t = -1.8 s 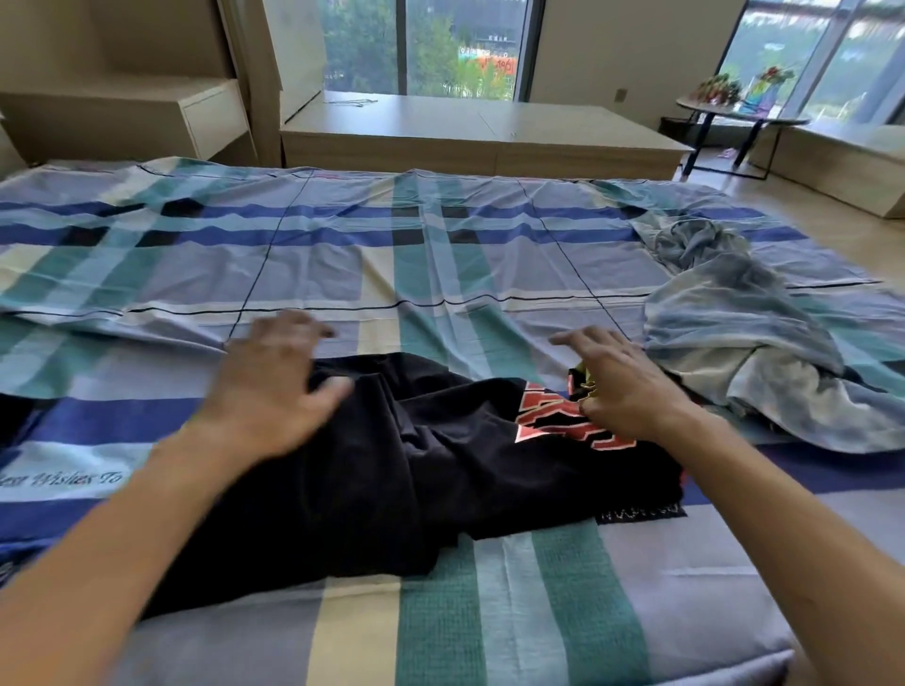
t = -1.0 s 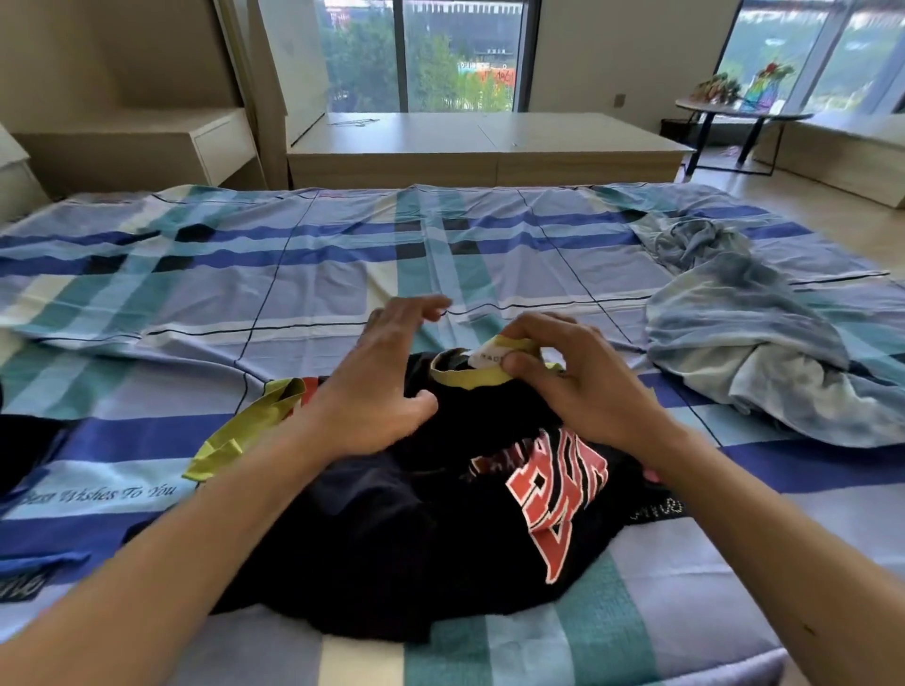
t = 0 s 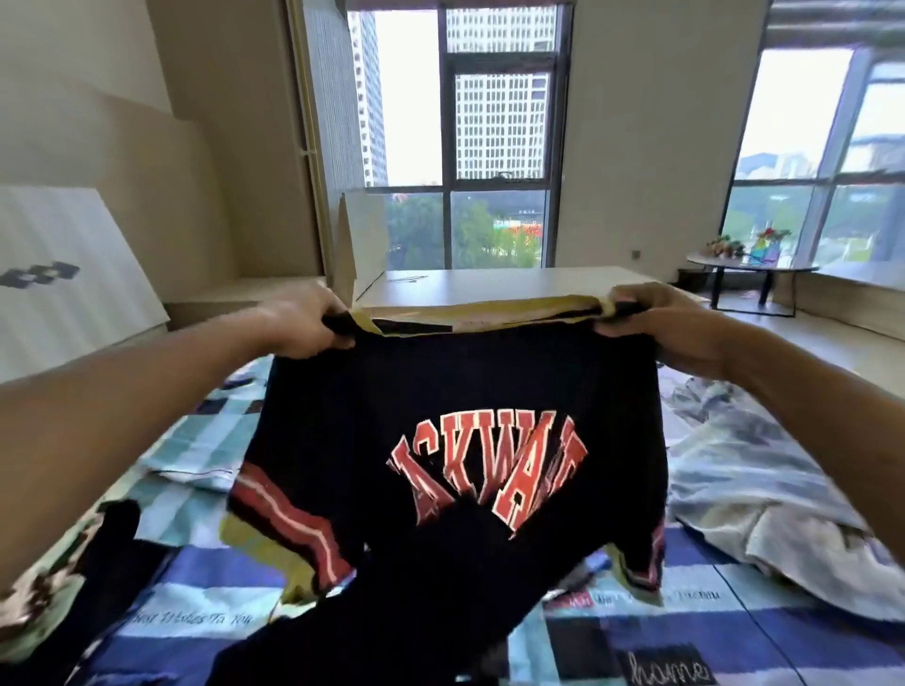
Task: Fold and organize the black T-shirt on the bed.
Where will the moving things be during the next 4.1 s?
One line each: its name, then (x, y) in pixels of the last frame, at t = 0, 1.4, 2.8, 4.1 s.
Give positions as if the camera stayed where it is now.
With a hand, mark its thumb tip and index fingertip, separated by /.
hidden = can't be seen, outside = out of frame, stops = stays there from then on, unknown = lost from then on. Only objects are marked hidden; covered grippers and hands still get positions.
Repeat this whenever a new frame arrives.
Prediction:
black T-shirt with red lettering: (452, 474) (470, 384) (443, 595) (448, 617)
left hand: (352, 343)/(351, 340) (251, 218)/(270, 232) (499, 551)/(473, 497) (560, 575)/(553, 546)
right hand: (596, 337)/(601, 326) (651, 189)/(646, 218) (637, 437)/(655, 425) (534, 503)/(539, 473)

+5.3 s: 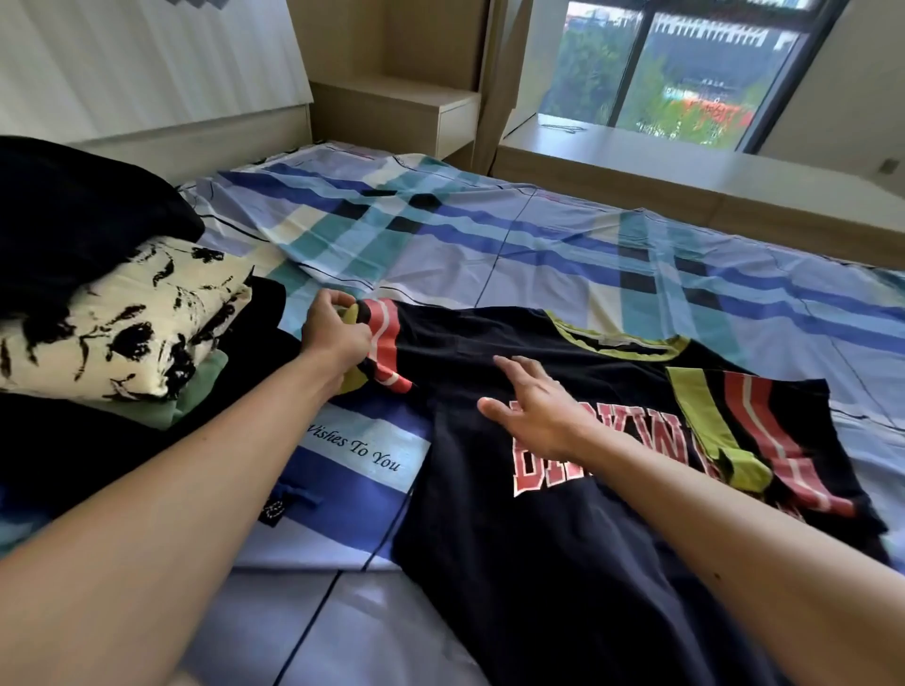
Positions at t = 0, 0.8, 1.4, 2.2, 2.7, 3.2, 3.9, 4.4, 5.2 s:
black T-shirt with red lettering: (622, 516) (609, 518) (604, 516) (639, 457) (711, 510) (740, 539) (698, 533) (729, 496) (744, 503)
left hand: (358, 338)/(354, 305) (507, 359)/(518, 342) (536, 360)/(524, 309) (573, 322)/(540, 283) (652, 567)/(635, 511) (610, 451)/(628, 469) (507, 577)/(533, 500) (501, 429)/(543, 409) (408, 463)/(435, 429)
right hand: (477, 399)/(493, 356) (553, 376)/(568, 380) (734, 409)/(727, 345) (741, 372)/(774, 314) (864, 647)/(818, 618) outside outside outside outside

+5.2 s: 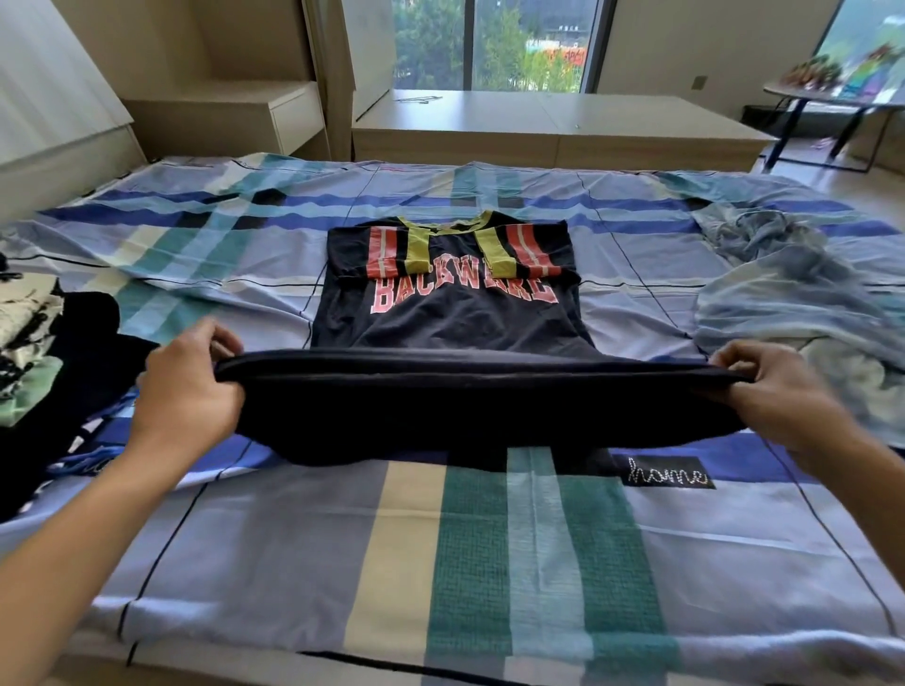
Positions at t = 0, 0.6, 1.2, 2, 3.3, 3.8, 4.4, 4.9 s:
black T-shirt with red lettering: (460, 347) (458, 370) (453, 415) (449, 345) (458, 338) (449, 396) (473, 441) (459, 488)
left hand: (220, 388)/(236, 359) (149, 452)/(186, 408) (139, 572)/(141, 560) (415, 352)/(411, 340) (384, 237)/(379, 234) (335, 248)/(333, 240) (374, 268)/(383, 235) (343, 608)/(320, 571)
right hand: (701, 391)/(708, 383) (752, 516)/(736, 471) (828, 639)/(788, 589) (483, 326)/(491, 296) (518, 242)/(520, 236) (570, 202)/(573, 206) (615, 257)/(607, 245) (637, 605)/(674, 584)

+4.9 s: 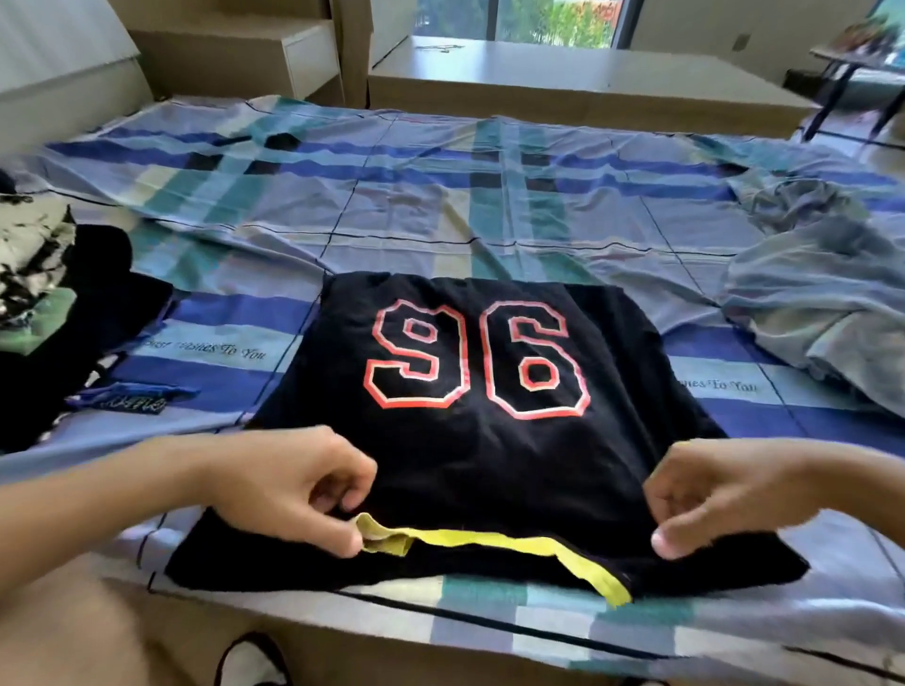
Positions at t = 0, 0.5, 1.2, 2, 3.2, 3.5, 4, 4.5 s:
black T-shirt with red lettering: (481, 438) (476, 435) (470, 431) (486, 458) (509, 450) (490, 449) (490, 426) (376, 412)
left hand: (363, 547)/(339, 510) (354, 274)/(334, 306) (351, 277)/(327, 272) (256, 385)/(233, 347) (442, 346)/(430, 320) (511, 485)/(512, 383) (537, 323)/(555, 355) (331, 354)/(360, 322)
right hand: (658, 561)/(695, 544) (622, 301)/(637, 325) (621, 306)/(633, 286) (738, 422)/(743, 401) (633, 384)/(658, 398) (676, 424)/(666, 412) (626, 306)/(614, 318) (500, 345)/(471, 348)

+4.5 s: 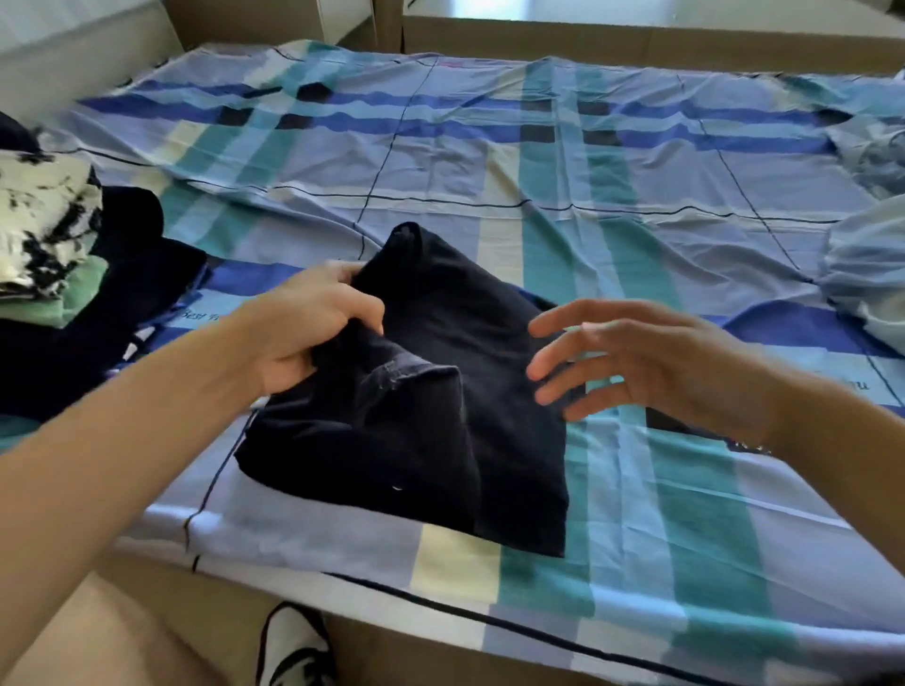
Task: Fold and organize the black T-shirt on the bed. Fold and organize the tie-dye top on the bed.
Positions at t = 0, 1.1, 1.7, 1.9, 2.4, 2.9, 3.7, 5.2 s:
black T-shirt with red lettering: (424, 403) (403, 411) (403, 416) (404, 416) (322, 291) outside outside hidden
left hand: (375, 338)/(407, 302) (310, 436)/(368, 311) (362, 448)/(353, 318) (343, 375)/(340, 327) (218, 249)/(209, 175) outside outside (700, 319)/(695, 283)
right hand: (580, 338)/(536, 336) (491, 392)/(509, 325) (441, 433)/(471, 339) (477, 417)/(496, 360) (365, 310)/(378, 204) outside outside (842, 313)/outside

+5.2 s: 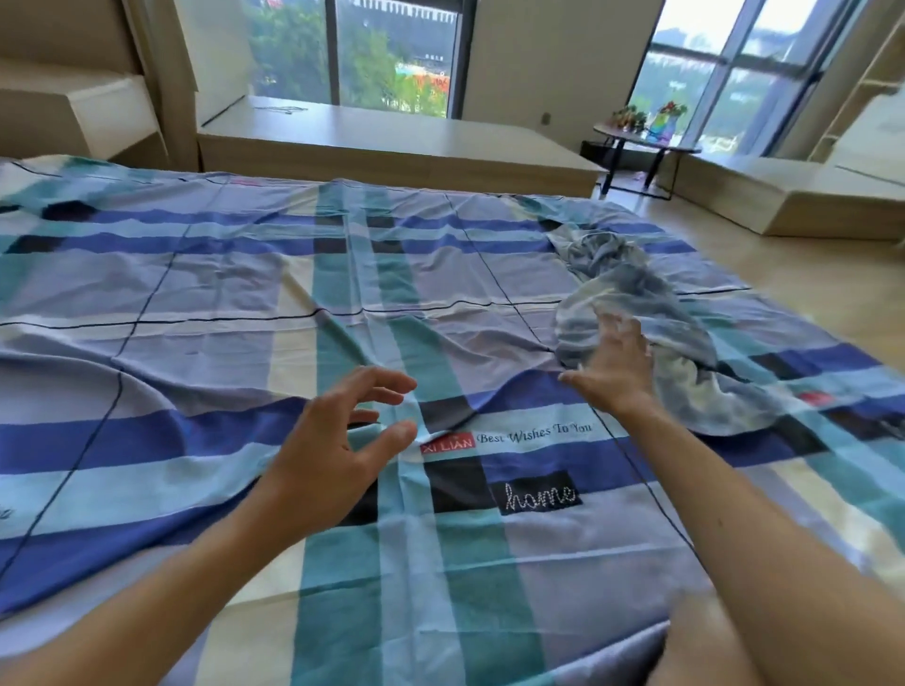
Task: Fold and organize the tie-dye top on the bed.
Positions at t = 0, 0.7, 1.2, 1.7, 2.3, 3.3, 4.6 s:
blue-grey tie-dye top: (643, 325) (492, 326) (316, 414) (228, 422) (264, 436) (235, 467) (255, 455)
left hand: (419, 423)/(418, 389) (353, 365)/(363, 393) (255, 427)/(242, 384) (120, 367)/(113, 375) (102, 319)/(69, 293) (129, 385)/(146, 341) (152, 362)/(163, 371)
right hand: (561, 376)/(594, 311) (450, 353)/(436, 341) (426, 401)/(428, 327) (466, 365)/(444, 361) (538, 343)/(533, 341) (374, 443)/(377, 441) (422, 347)/(388, 343)

